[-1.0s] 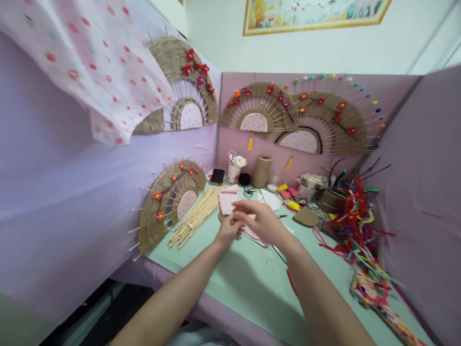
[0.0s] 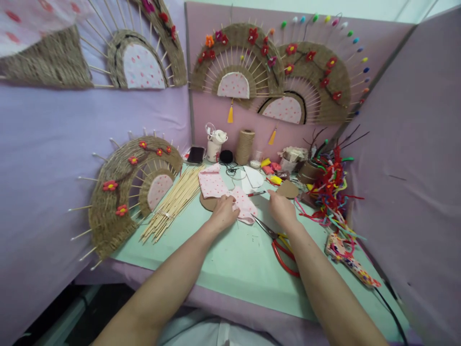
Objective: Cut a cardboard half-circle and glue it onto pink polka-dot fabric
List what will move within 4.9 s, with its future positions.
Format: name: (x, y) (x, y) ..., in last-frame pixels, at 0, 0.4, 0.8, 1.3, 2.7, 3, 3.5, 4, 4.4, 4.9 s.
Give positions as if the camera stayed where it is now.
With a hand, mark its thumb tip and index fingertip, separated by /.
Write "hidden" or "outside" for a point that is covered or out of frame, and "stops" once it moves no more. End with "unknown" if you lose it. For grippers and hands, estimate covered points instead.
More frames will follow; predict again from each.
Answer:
pink polka-dot fabric rectangle: (244, 206) (241, 207) (241, 207) (241, 207) (240, 206) (241, 205) (240, 201) (250, 204) (238, 228) (238, 228)
small pink polka-dot fabric scrap: (212, 182) (216, 182) (216, 182) (261, 180) (261, 151) stops
white cardboard half-circle: (262, 204) (267, 193) (268, 195) hidden (274, 197) stops
left hand: (237, 209)/(236, 202) (211, 187)/(207, 181) (209, 171)/(204, 168) (257, 174)/(260, 162) (224, 191)/(227, 187) (226, 195)/(229, 189) (228, 195)/(232, 189) (224, 175)/(241, 188) (240, 196)/(243, 201) (234, 183)/(249, 202)
right hand: (273, 200)/(266, 195) (269, 200)/(272, 191) (268, 200)/(268, 192) (256, 189)/(261, 169) (253, 165)/(255, 163) (253, 209)/(252, 204) (251, 208)/(248, 210) (265, 181)/(265, 178) (254, 201)/(253, 198) (239, 198)/(239, 198)

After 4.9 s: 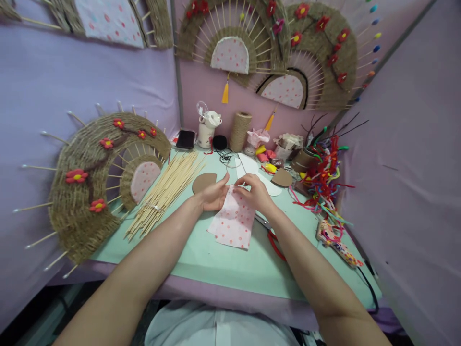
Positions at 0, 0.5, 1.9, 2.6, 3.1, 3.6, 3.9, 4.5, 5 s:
pink polka-dot fabric rectangle: (234, 219) (234, 220) (248, 188) (260, 190) (261, 191) (246, 232) (235, 234) (238, 236) (238, 236)
scissors with red and yellow handles: (272, 236) (272, 236) (272, 236) (272, 236) (272, 236) (272, 236) (272, 236) (276, 232) (284, 218)
left hand: (231, 173)/(247, 192) (232, 175)/(243, 194) (230, 186)/(234, 184) (243, 190)/(238, 194) (243, 187)/(239, 191) (226, 235)/(229, 226) (214, 228)/(214, 219) (233, 226)/(241, 218) (233, 220)/(239, 215)
right hand: (236, 188)/(236, 188) (235, 190)/(235, 190) (265, 164)/(270, 164) (287, 168)/(291, 169) (287, 174)/(292, 177) (243, 194)/(243, 189) (244, 191)/(243, 187) (279, 234)/(277, 227) (285, 219)/(283, 213)

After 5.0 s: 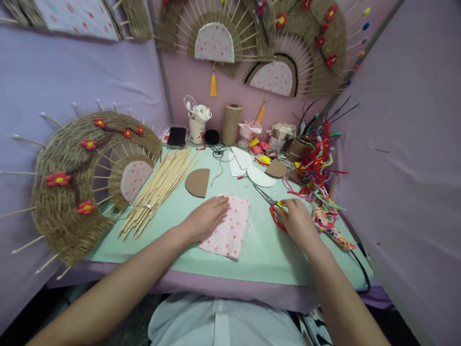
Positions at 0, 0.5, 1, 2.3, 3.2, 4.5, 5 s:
pink polka-dot fabric rectangle: (228, 228) (228, 228) (228, 228) (228, 204) (230, 217) stops
left hand: (225, 213)/(232, 207) (224, 217)/(235, 210) (226, 203)/(229, 198) (223, 179)/(231, 179) (233, 193)/(237, 196) (238, 204)/(239, 188) (238, 208)/(241, 190)
right hand: (277, 208)/(276, 203) (207, 212)/(222, 196) unknown

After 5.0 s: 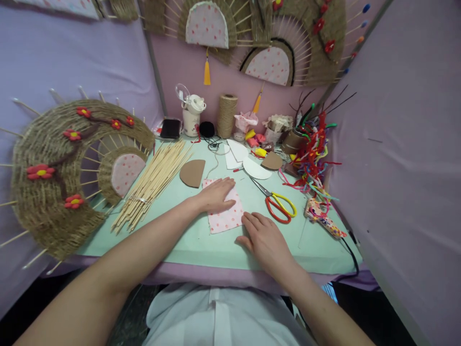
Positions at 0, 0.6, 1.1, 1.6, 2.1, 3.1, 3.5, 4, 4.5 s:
pink polka-dot fabric rectangle: (223, 210) (223, 210) (223, 210) (223, 210) (223, 210) (223, 210) (223, 210) (223, 210) (229, 201)
scissors with red and yellow handles: (274, 201) (274, 200) (291, 237) (277, 284) (272, 282) (264, 270) (264, 271) (271, 271) (278, 265)
left hand: (233, 201)/(236, 183) (235, 202)/(237, 185) (235, 203)/(236, 185) (236, 203)/(237, 186) (235, 203)/(238, 185) (236, 203)/(238, 186) (235, 204)/(238, 185) (239, 247)/(240, 243) (241, 211)/(256, 214)
right hand: (239, 237)/(240, 218) (277, 207)/(280, 204) (285, 239)/(286, 242) (299, 269)/(266, 286) (290, 264)/(265, 284) (278, 252)/(253, 267) (275, 257)/(252, 270) (277, 254)/(259, 271) (286, 248)/(266, 266)

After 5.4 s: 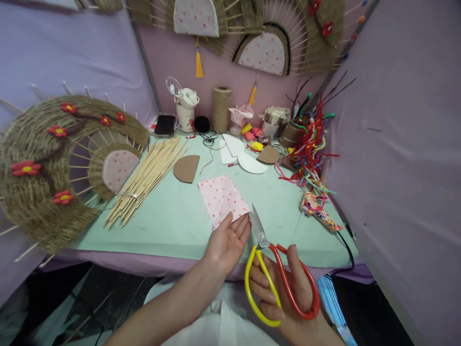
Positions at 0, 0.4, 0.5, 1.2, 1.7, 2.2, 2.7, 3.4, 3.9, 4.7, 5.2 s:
scissors with red and yellow handles: (272, 266) (271, 261) (268, 258) (270, 258) (267, 253) (265, 250) (260, 235) (261, 235) (258, 226) (256, 223) (254, 215)
left hand: (233, 214)/(238, 210) (234, 215)/(239, 210) (234, 214)/(241, 211) (233, 216)/(237, 213) (233, 217)/(239, 214) (234, 216)/(241, 214) (233, 218)/(244, 220) (233, 218)/(242, 218) (234, 221)/(245, 224) (234, 221)/(243, 219) (232, 225)/(239, 222)
right hand: (289, 242)/(264, 266) (291, 238)/(259, 260) (288, 236)/(256, 259) (277, 239)/(263, 258) (280, 232)/(258, 256) (276, 226)/(256, 254) (271, 212)/(249, 237) (271, 209)/(254, 242) (267, 202)/(247, 230) (261, 199)/(249, 228) (264, 192)/(247, 221)

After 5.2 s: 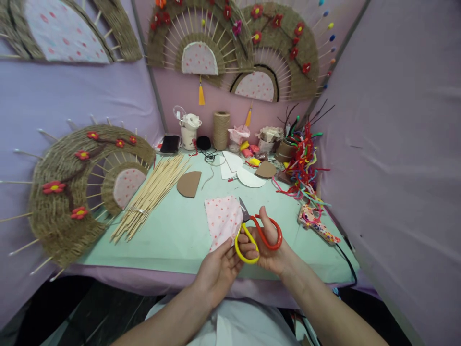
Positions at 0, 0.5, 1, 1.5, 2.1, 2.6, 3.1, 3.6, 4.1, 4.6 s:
pink polka-dot fabric rectangle: (223, 221) (222, 222) (220, 223) (220, 224) (218, 224) (218, 226) (222, 229) (223, 228) (220, 226) (233, 197)
scissors with red and yellow handles: (253, 228) (252, 227) (250, 225) (248, 223) (246, 220) (243, 216) (246, 209) (271, 207) (276, 212) (276, 212)
left hand: (233, 238)/(239, 235) (233, 239)/(241, 235) (232, 243)/(238, 239) (233, 245)/(239, 240) (232, 245)/(238, 240) (233, 249)/(238, 243) (233, 249)/(236, 245) (233, 249)/(236, 249) (229, 240)/(235, 241) (213, 202)/(216, 196)
right hand: (261, 206)/(246, 233) (254, 207)/(245, 232) (258, 205)/(244, 229) (252, 203)/(243, 226) (251, 200)/(242, 225) (249, 196)/(239, 222) (246, 190)/(247, 214) (274, 208)/(280, 209) (236, 230)/(229, 231) (253, 187)/(254, 185)

